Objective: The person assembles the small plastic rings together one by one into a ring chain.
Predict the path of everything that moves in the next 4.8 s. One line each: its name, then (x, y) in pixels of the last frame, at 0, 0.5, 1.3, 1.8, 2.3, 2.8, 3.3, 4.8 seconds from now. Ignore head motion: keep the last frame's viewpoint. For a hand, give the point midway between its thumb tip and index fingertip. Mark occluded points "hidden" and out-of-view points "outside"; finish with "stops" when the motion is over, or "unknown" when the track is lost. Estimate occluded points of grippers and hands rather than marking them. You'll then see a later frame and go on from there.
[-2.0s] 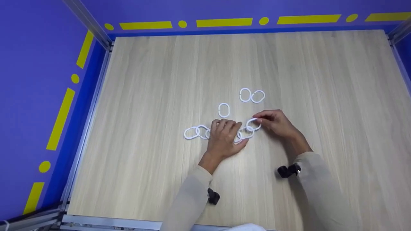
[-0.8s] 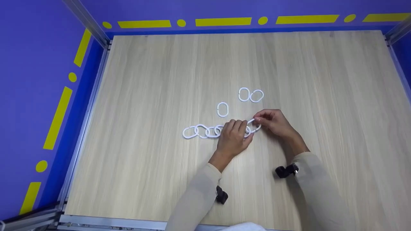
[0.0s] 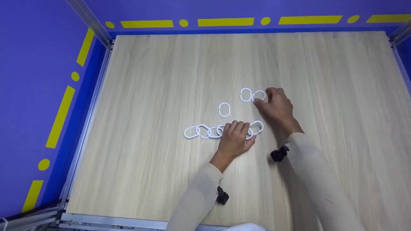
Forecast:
white plastic ring: (259, 97) (262, 103) (269, 129) (264, 132) stops
right hand: (265, 98) (265, 106) (273, 126) (269, 131) (268, 132) (268, 132) stops

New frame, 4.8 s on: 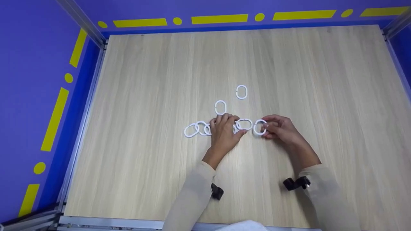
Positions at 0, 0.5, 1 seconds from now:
white plastic ring: (260, 127) (257, 120) (253, 122)
right hand: (264, 125) (261, 118) (256, 119)

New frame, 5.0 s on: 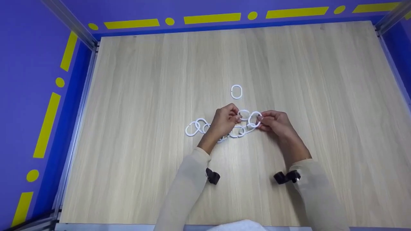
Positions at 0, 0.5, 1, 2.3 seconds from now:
white plastic ring: (236, 92) (236, 92) (236, 92) (237, 102)

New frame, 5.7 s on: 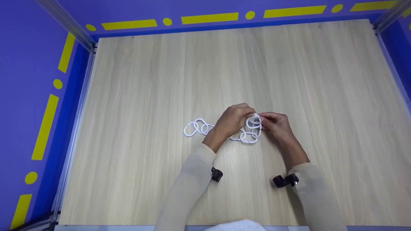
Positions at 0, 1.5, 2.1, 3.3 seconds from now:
white plastic ring chain: (228, 135) (227, 134) (207, 97) (206, 98)
white plastic ring: (259, 131) (255, 122) (236, 90) (230, 89)
white plastic ring: (254, 123) (263, 114) (243, 85) (235, 85)
white plastic ring: (254, 121) (274, 105) (246, 84) (239, 81)
left hand: (256, 117) (184, 127) (162, 114) (172, 112)
right hand: (260, 119) (278, 108) (294, 101) (249, 85)

